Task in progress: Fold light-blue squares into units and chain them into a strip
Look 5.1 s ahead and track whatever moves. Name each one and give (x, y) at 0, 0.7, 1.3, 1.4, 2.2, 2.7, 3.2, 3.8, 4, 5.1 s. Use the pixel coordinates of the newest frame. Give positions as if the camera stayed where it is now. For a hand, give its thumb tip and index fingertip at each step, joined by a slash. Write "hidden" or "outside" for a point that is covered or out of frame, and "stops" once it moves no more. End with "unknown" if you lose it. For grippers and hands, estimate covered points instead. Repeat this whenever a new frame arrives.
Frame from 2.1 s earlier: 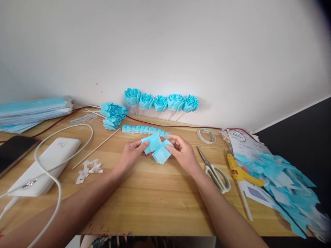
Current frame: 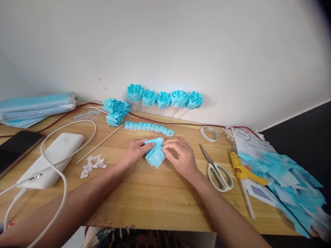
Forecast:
stack of light-blue folded squares: (156, 152) (157, 152) (156, 154) (157, 154) (156, 151) (160, 150) (161, 150) (158, 150) (159, 148) (161, 147)
left hand: (157, 144)/(156, 149) (158, 145)/(155, 152) (158, 145)/(154, 151) (158, 145)/(154, 152) (156, 142)/(156, 147) (159, 145)/(160, 150) (159, 145)/(159, 152) (157, 141)/(159, 146) (156, 142)/(160, 148) (161, 151)/(160, 145)
right hand: (165, 148)/(163, 150) (164, 148)/(162, 150) (162, 155)/(160, 153) (162, 152)/(160, 151) (165, 156)/(164, 152) (167, 147)/(164, 137) (168, 146)/(168, 145) (165, 149)/(164, 140) (167, 146)/(166, 139) (164, 150)/(162, 139)

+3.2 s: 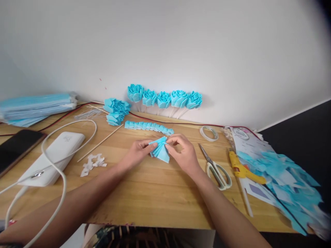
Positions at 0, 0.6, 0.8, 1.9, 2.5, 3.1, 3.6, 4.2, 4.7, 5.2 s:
left hand: (158, 144)/(158, 151) (156, 140)/(158, 145) (155, 141)/(158, 147) (160, 150)/(158, 144) (160, 149)/(159, 138) (159, 147)/(159, 143) (159, 148)/(160, 145) (160, 148)/(160, 146) (153, 140)/(157, 147) unknown
right hand: (167, 144)/(167, 144) (164, 148)/(162, 139) (166, 145)/(164, 138) (163, 148)/(161, 138) (162, 148)/(161, 141) (165, 145)/(166, 142) (165, 144)/(166, 146) stops

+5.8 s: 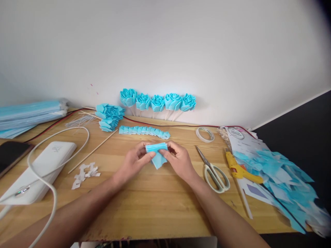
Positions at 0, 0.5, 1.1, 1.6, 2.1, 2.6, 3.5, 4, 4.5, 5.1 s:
left hand: (153, 151)/(153, 149) (153, 151)/(153, 156) (155, 151)/(155, 154) (156, 156)/(153, 153) (157, 158)/(154, 156) (151, 147)/(153, 143) (153, 148)/(154, 146) (155, 155)/(152, 155) (155, 153)/(154, 154) (151, 147)/(152, 148)
right hand: (160, 150)/(163, 153) (157, 155)/(157, 154) (158, 153)/(159, 155) (158, 152)/(159, 148) (165, 145)/(162, 151) (162, 148)/(165, 153) (161, 150)/(164, 155) (165, 146)/(161, 149) (163, 148)/(163, 150) (164, 149)/(164, 150)

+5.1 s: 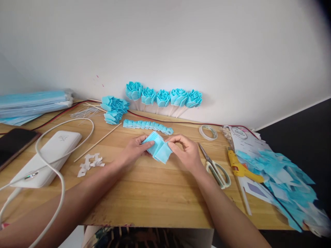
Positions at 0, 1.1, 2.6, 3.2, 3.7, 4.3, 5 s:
stack of light-blue folded squares: (157, 147) (150, 139) (157, 146) (156, 144) stops
left hand: (156, 141)/(157, 142) (152, 138)/(150, 142) (158, 144)/(158, 144) (157, 143)/(156, 144) (156, 142)/(155, 144) (156, 143)/(156, 143) (159, 146)/(159, 143)
right hand: (169, 143)/(169, 144) (166, 156)/(163, 156) (165, 144)/(162, 144) (169, 143)/(168, 143) (165, 157)/(162, 159) (167, 171)/(166, 172) (166, 150)/(166, 151)

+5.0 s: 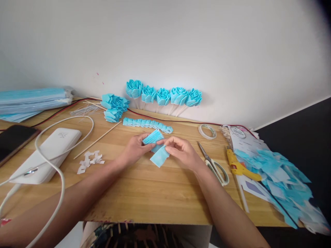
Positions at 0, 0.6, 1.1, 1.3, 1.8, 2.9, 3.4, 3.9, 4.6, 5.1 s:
stack of light-blue folded squares: (154, 140) (157, 143) (155, 142) (155, 142) (157, 144) (158, 144) (159, 144) (160, 142) (162, 150) (159, 146)
left hand: (159, 144)/(158, 141) (158, 142)/(160, 142) (159, 144)/(157, 138) (158, 144)/(156, 138) (158, 146)/(158, 140) (162, 149)/(159, 137) (159, 147)/(156, 131) (162, 144)/(161, 139) (162, 150)/(162, 150) (160, 146)/(160, 144)
right hand: (165, 148)/(166, 149) (165, 142)/(164, 142) (164, 141)/(164, 143) (167, 139)/(165, 138) (165, 144)/(164, 140) (166, 140)/(168, 143) (162, 146)/(161, 133) (163, 144)/(165, 134) (164, 143)/(164, 143) (162, 150)/(160, 139)

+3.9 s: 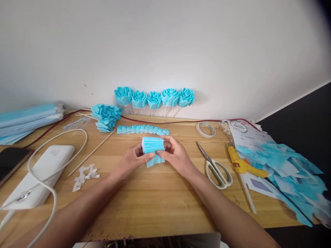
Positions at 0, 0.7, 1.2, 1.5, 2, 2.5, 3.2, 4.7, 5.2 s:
stack of light-blue folded squares: (154, 149) (157, 158) (154, 153) (154, 150) (154, 152) (156, 160) (153, 153) stops
left hand: (155, 152)/(156, 145) (156, 158)/(158, 157) (154, 153)/(155, 151) (153, 151)/(152, 155) (154, 152)/(155, 147) (156, 159)/(157, 158) (152, 151)/(153, 157) (154, 155)/(155, 156) (153, 155)/(157, 154)
right hand: (157, 152)/(158, 140) (158, 150)/(158, 150) (156, 158)/(154, 146) (157, 152)/(158, 153) (157, 151)/(161, 155) (158, 149)/(160, 154) (159, 148)/(161, 154) (157, 152)/(158, 154) (158, 151)/(161, 155)

